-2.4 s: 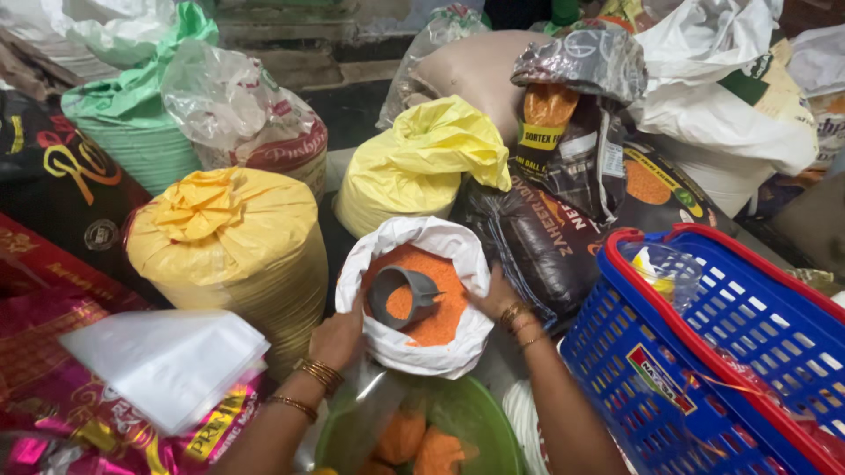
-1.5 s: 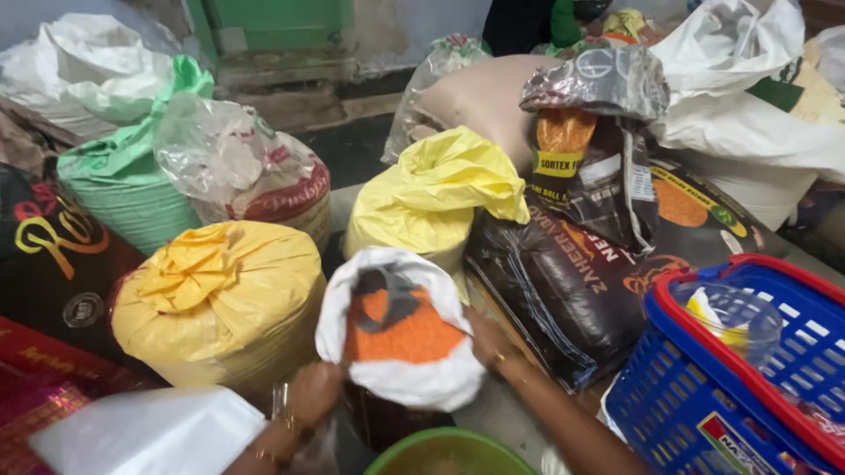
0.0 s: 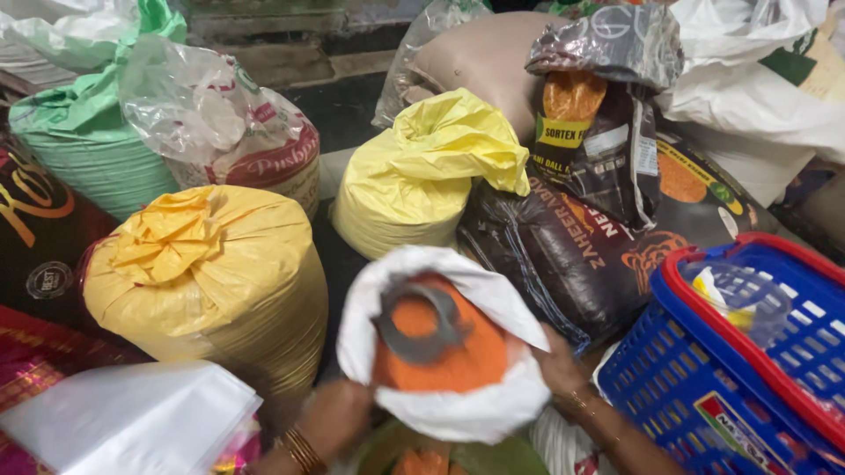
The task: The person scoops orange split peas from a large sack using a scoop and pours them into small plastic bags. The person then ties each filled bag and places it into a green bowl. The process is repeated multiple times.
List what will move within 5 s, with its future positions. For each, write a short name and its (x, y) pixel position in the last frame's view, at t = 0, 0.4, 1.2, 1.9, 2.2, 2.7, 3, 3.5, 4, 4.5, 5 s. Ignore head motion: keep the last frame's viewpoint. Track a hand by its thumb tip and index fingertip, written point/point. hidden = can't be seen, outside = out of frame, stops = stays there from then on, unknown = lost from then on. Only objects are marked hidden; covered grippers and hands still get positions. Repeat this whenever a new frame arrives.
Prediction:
white-rimmed sack of orange split peas: (442, 346) (372, 299) (398, 302) (397, 315) (423, 348) (441, 353) (392, 306) (424, 321) (429, 328) (418, 349) (430, 327)
small clear plastic bag: hidden (302, 411) (310, 421) (297, 441) (287, 426) (285, 416) (298, 427) hidden hidden hidden hidden
left hand: (363, 401)/(364, 404) (303, 317)/(304, 304) (320, 344)/(319, 335) (312, 359)/(319, 344) (344, 386)/(351, 361) (345, 400)/(349, 395) (315, 326)/(324, 304) (332, 378)/(334, 368) (354, 391)/(361, 351) (344, 401)/(354, 376) (361, 421)/(375, 401)
right hand: (521, 344)/(514, 326) (457, 287)/(449, 271) (486, 310)/(484, 290) (490, 330)/(485, 308) (499, 345)/(491, 315) (536, 362)/(530, 338) (482, 287)/(478, 270) (526, 334)/(526, 312) (459, 399)/(459, 375) (454, 384)/(455, 392) (470, 284)/(461, 260)

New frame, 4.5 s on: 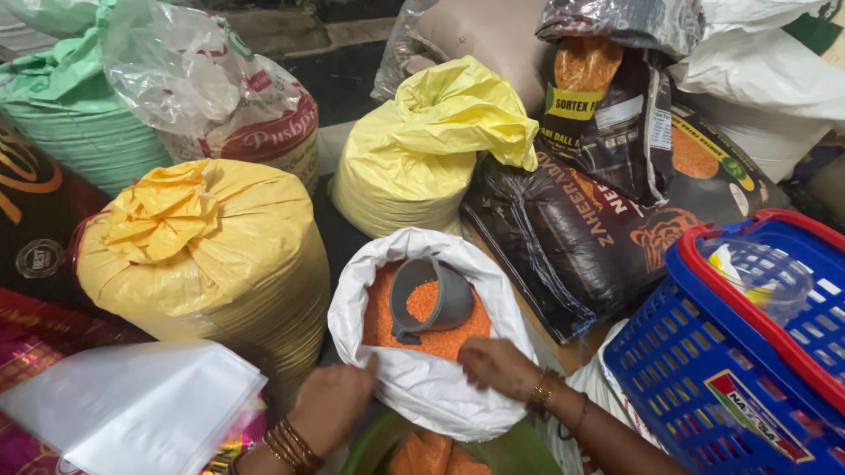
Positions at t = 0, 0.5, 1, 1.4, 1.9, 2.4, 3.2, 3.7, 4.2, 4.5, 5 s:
white-rimmed sack of orange split peas: (430, 330) (441, 308) (442, 309) (436, 303) (437, 305) (429, 312) stops
grey plastic scoop: (430, 297) (430, 297) (427, 301) (451, 304) (437, 321) (455, 269) (402, 321) (443, 313) (642, 458) outside outside
small clear plastic bag: hidden hidden hidden (323, 431) (338, 432) (345, 421) (319, 426) outside outside outside outside
left hand: (359, 383)/(369, 359) (377, 402)/(390, 382) (380, 389)/(381, 383) (346, 359)/(347, 357) (375, 388)/(369, 375) (367, 413)/(380, 407) (345, 401)/(345, 402) outside/(400, 471) (449, 448)/(452, 427) (446, 440)/(448, 427) (486, 464)/(482, 428)
right hand: (469, 364)/(470, 372) (483, 264)/(473, 240) (419, 329)/(440, 312) (473, 310)/(477, 254) (470, 324)/(476, 280) (459, 314)/(467, 298) (417, 317)/(418, 320) (464, 294)/(463, 297) (614, 396)/(610, 364) (611, 473)/(616, 433) outside

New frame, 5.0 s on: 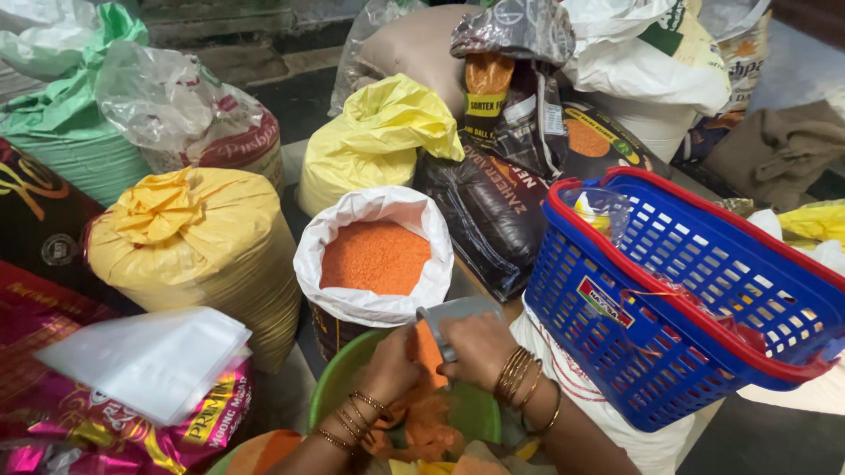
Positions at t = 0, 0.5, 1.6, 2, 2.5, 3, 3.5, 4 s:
grey plastic scoop: (459, 325) (440, 311) (388, 227) (369, 245) (369, 253) (408, 283) (421, 281) (414, 274)
small clear plastic bag: (422, 372) (375, 377) (387, 373) (386, 373) (388, 371) (392, 369) (403, 356) (396, 353)
left hand: (418, 362)/(416, 339) (424, 336)/(412, 312) (401, 367)/(395, 322) (399, 371)/(394, 326) (396, 367)/(392, 321) (397, 353)/(384, 311) (398, 344)/(384, 302) (391, 344)/(381, 303)
right hand: (442, 374)/(452, 343) (418, 359)/(418, 356) (389, 268)/(393, 264) (371, 283)/(375, 272) (397, 261)/(398, 252) (440, 308)/(453, 282) (426, 336)/(434, 308) (446, 285)/(460, 271)

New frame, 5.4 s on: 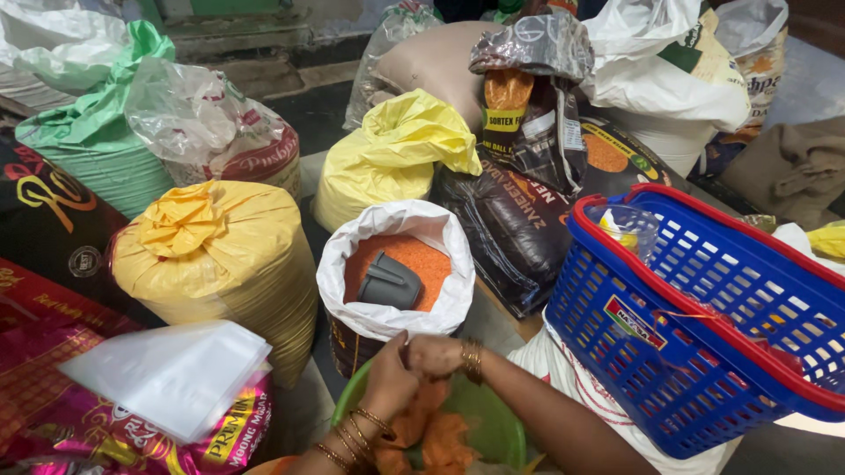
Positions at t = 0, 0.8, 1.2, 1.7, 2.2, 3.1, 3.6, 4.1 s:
small clear plastic bag: (420, 393) (420, 382) (419, 382) (411, 354) (425, 406) (434, 382) (451, 392) (428, 397)
left hand: (421, 356)/(404, 327) (413, 379)/(402, 342) (411, 382)/(408, 342) (367, 374)/(376, 331) (400, 389)/(417, 362) (403, 340)/(412, 337) (419, 346)/(429, 343) (394, 332)/(391, 319)
right hand: (405, 365)/(419, 374) (431, 275)/(425, 248) (454, 352)/(427, 343) (458, 350)/(459, 343) (467, 428)/(484, 425) (470, 382)/(474, 385) (483, 383)/(488, 387) (470, 387)/(473, 379)

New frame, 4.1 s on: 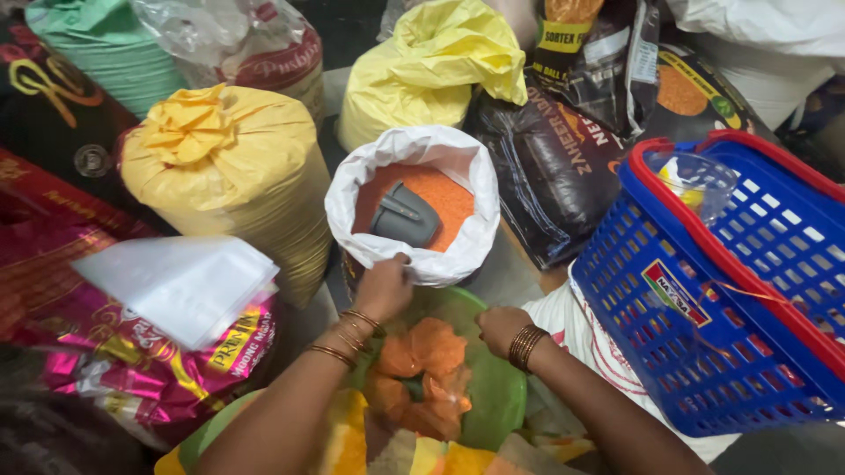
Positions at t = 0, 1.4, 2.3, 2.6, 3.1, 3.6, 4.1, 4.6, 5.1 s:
small clear plastic bag: hidden hidden hidden (204, 284) (200, 288) (208, 278) (226, 271) (365, 315) (411, 338)
left hand: (408, 276)/(406, 263) (261, 298)/(244, 290) (242, 297)/(214, 296) (176, 264)/(170, 273) (182, 268)/(184, 268) (146, 254)/(147, 243) (259, 247)/(242, 220) (429, 302)/(416, 263) (424, 305)/(428, 277)
right hand: (482, 339)/(485, 331) (422, 342)/(421, 328) (423, 341)/(422, 327) (422, 343)/(420, 331) (421, 345)/(419, 333) (419, 346)/(419, 335) (404, 329)/(399, 314) (449, 303)/(442, 297) (471, 318)/(459, 312)

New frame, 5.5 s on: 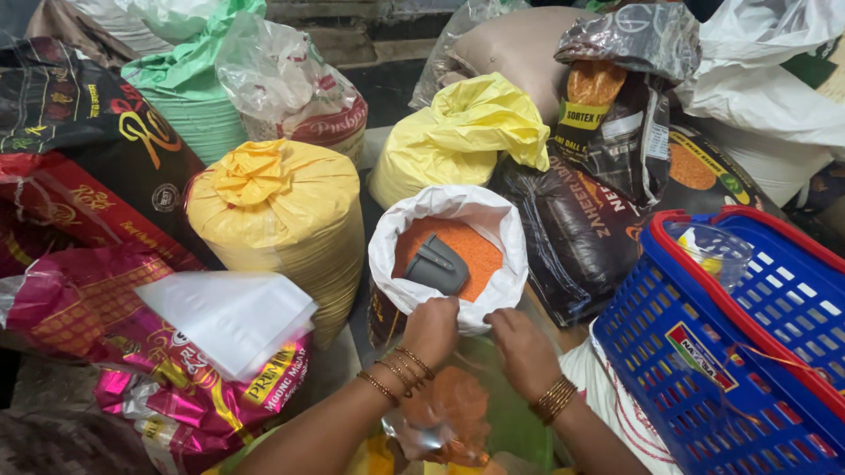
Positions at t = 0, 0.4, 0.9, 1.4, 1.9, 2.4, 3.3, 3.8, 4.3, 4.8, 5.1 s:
grey plastic scoop: (436, 267) (436, 267) (436, 267) (432, 272) (437, 278) (468, 243) (457, 248) (530, 217) (549, 314) (545, 331) (531, 316)
small clear plastic bag: (449, 389) (485, 385) (432, 379) (452, 372) (447, 372) (448, 370) (486, 238) (464, 310) (475, 368) (475, 377) (459, 373)
left hand: (452, 317)/(452, 318) (526, 393)/(538, 387) (426, 340)/(428, 339) (452, 349)/(457, 331) (445, 339)/(442, 318) (439, 339)/(445, 319) (437, 231)/(463, 205) (455, 294)/(471, 282) (472, 341)/(472, 330) (484, 360)/(484, 328) (470, 359)/(472, 323)
right hand: (498, 342)/(487, 328) (477, 375)/(469, 367) (458, 352)/(447, 345) (424, 263)/(438, 244) (421, 258)/(438, 261) (448, 278)/(450, 275) (474, 251)/(476, 250) (567, 210)/(568, 217) (560, 304)/(576, 308) (494, 366)/(498, 349) (481, 364)/(480, 352)

